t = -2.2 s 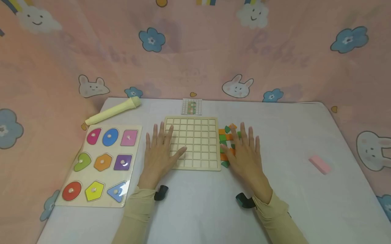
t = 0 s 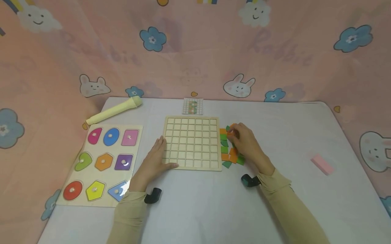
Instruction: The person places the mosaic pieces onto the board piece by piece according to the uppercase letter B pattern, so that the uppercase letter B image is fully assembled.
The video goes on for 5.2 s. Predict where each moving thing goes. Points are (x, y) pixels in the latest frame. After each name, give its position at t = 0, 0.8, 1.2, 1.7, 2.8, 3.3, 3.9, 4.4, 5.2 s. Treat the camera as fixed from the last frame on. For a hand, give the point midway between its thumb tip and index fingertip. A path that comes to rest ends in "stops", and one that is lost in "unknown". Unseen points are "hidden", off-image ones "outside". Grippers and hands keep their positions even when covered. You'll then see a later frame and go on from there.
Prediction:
orange square tile: (232, 134) (191, 129) (186, 126) stops
light green square tile: hidden (237, 138) (237, 138) (237, 138) (237, 138) (238, 137) (221, 128) (198, 127) (191, 127)
orange square tile: (234, 127) (234, 127) (234, 127) (234, 127) (241, 129) hidden hidden (242, 131) (242, 131)
right hand: (232, 134) (198, 127) (192, 125) (190, 125) (239, 132) (243, 137) (227, 129) (205, 128) (198, 127)

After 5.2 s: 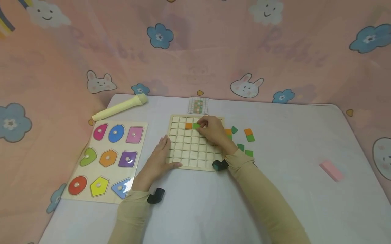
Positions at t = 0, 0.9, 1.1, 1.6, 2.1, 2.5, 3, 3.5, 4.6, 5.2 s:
dark green quarter-circle tile: (235, 129) hidden hidden (236, 128) (233, 124) (216, 126) (205, 127) stops
right hand: (203, 127) (226, 125) (233, 126) (239, 129) (236, 124) (220, 126) (210, 126) (210, 127) (232, 129) (234, 133)

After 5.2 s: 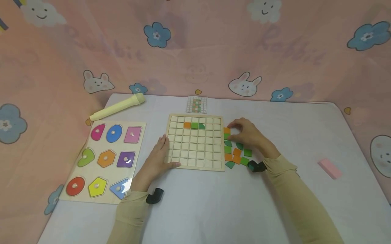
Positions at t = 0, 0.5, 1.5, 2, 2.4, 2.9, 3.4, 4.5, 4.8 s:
light green square tile: (227, 136) (230, 132) (203, 127) (189, 130) stops
orange square tile: (227, 130) (227, 130) (227, 130) (227, 130) (227, 130) (227, 130) hidden (227, 125) (215, 126)
right hand: (233, 132) (235, 128) (209, 127) (196, 129) (193, 130) (199, 129) (220, 125) (232, 125) (221, 124)

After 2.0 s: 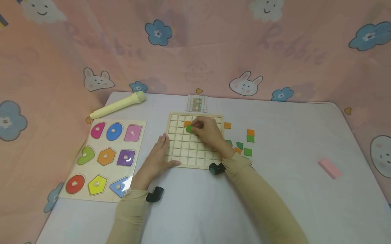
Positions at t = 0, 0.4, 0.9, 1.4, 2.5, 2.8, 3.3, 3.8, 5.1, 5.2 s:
orange square tile: (227, 125) (227, 125) (227, 125) hidden (227, 125) (216, 125) (204, 130) stops
right hand: (196, 128) (193, 129) (200, 128) (221, 125) (232, 124) (221, 123) (209, 129) (211, 130) (254, 132) (253, 131)

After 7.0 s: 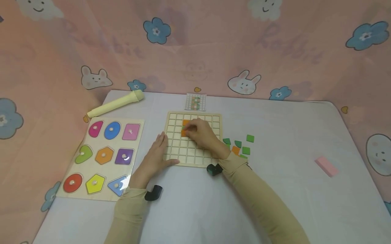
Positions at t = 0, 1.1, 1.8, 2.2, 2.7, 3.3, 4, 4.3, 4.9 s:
light green square tile: (250, 138) (250, 138) (250, 137) (251, 137) (242, 130) (212, 128) (192, 136) stops
right hand: (190, 132) (212, 130) (243, 133) (254, 137) (246, 130) (219, 127) (199, 134) (200, 136) (223, 134)

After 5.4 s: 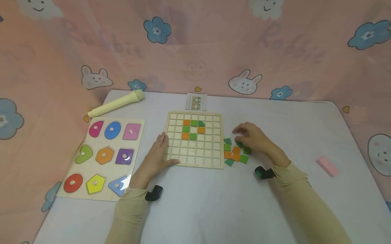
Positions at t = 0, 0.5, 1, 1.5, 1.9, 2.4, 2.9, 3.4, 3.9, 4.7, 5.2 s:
dark green quarter-circle tile: (239, 144) (238, 143) (228, 139) (215, 136) (204, 137) (200, 137) stops
light green square tile: (247, 150) (247, 150) (247, 150) (247, 150) (247, 150) (247, 150) (247, 150) (247, 150) (247, 150) (236, 135) (217, 135)
right hand: (239, 136) (243, 143) (232, 137) (218, 133) (209, 135) (205, 135) (209, 135) (230, 136) (247, 146) (239, 135) (222, 133)

